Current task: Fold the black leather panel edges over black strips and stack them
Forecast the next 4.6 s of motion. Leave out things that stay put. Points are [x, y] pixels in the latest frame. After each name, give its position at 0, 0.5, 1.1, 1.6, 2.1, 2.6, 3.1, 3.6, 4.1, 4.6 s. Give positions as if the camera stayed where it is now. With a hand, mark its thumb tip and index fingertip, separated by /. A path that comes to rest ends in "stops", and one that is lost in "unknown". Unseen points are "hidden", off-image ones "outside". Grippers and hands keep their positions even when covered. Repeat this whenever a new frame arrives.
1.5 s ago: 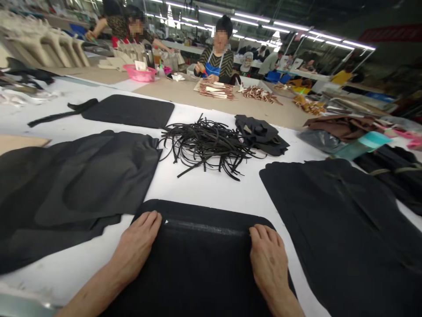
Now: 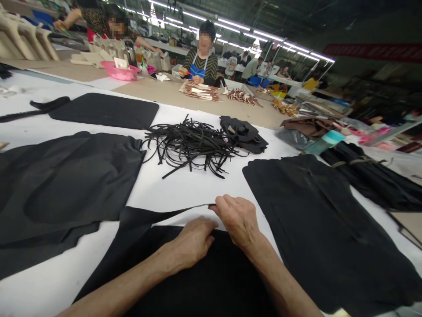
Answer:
black leather panel with slit: [188, 275] [182, 269] [185, 268] [179, 273] [176, 274] [182, 272] [184, 271] [186, 272] [189, 268] [188, 268]
left hand: [212, 240]/[220, 230] [210, 237]/[215, 244] [204, 245]/[209, 241] [147, 233]/[156, 233] [151, 229]/[158, 222] [178, 233]/[181, 237] [179, 244]/[188, 237] [180, 248]/[195, 235] [146, 246]/[167, 240] [145, 244]/[164, 239]
right hand: [212, 203]/[219, 209] [240, 220]/[232, 208] [223, 238]/[213, 231] [223, 236]/[215, 240] [197, 233]/[189, 233] [196, 233]/[191, 234] [196, 240]/[190, 236] [207, 243]/[199, 236] [236, 243]/[227, 235] [248, 247]/[233, 233]

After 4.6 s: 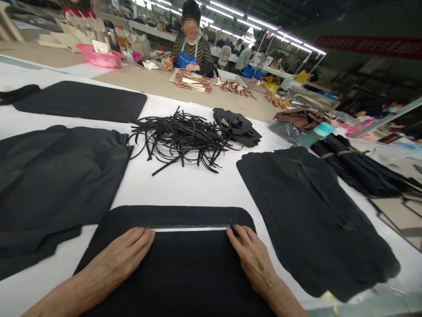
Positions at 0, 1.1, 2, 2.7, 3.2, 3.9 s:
black leather panel with slit: [181, 269] [170, 276] [166, 270] [169, 267] [168, 264] [175, 262]
left hand: [133, 248]/[154, 240] [128, 234]/[145, 232] [142, 228]/[144, 232] [142, 222]/[145, 226] [144, 218]/[146, 224] [151, 232]/[157, 232]
right hand: [242, 242]/[227, 228] [227, 229]/[222, 222] [164, 225]/[160, 230] [200, 220]/[195, 224] [203, 217]/[201, 225] [203, 213]/[202, 220]

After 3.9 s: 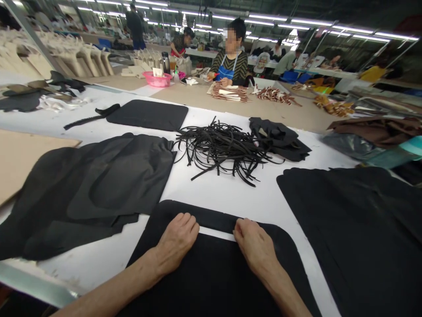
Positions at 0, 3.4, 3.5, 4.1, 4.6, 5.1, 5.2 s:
black leather panel with slit: [211, 271] [210, 235] [211, 244] [213, 272] [209, 271] [208, 268] [207, 268]
left hand: [190, 234]/[194, 236] [215, 236]/[220, 230] [216, 242]/[223, 231] [211, 245]/[222, 234] [228, 242]/[246, 233] [230, 245]/[253, 235] [230, 245]/[253, 233]

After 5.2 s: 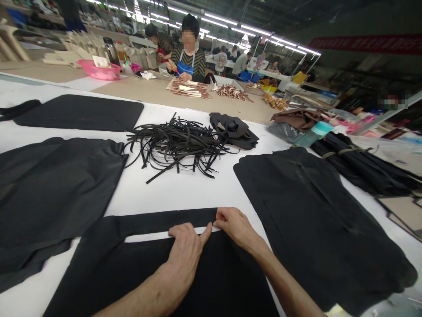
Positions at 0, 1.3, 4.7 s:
black leather panel with slit: [165, 273] hidden [224, 172]
left hand: [191, 240]/[211, 223] [131, 274]/[137, 249] [132, 236]/[142, 229]
right hand: [219, 223]/[222, 225] [131, 231]/[132, 236] unknown

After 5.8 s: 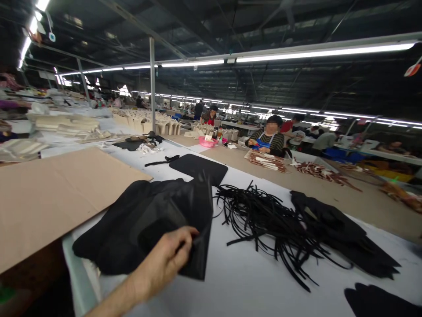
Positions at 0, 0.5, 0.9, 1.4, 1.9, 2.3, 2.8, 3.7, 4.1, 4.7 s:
black leather panel with slit: [155, 227] outside outside outside outside outside outside outside outside outside
left hand: [190, 244]/[190, 252] outside [216, 301]/[220, 295] outside outside outside/[243, 310] outside [209, 256]/[208, 260] [213, 264]/[211, 246] outside

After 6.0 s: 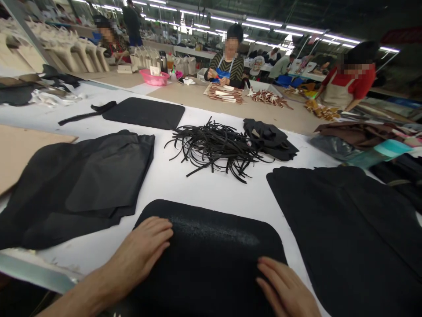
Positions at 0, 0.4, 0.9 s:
left hand: [163, 243]/[175, 235] [191, 212]/[193, 204] [193, 204]/[192, 208]

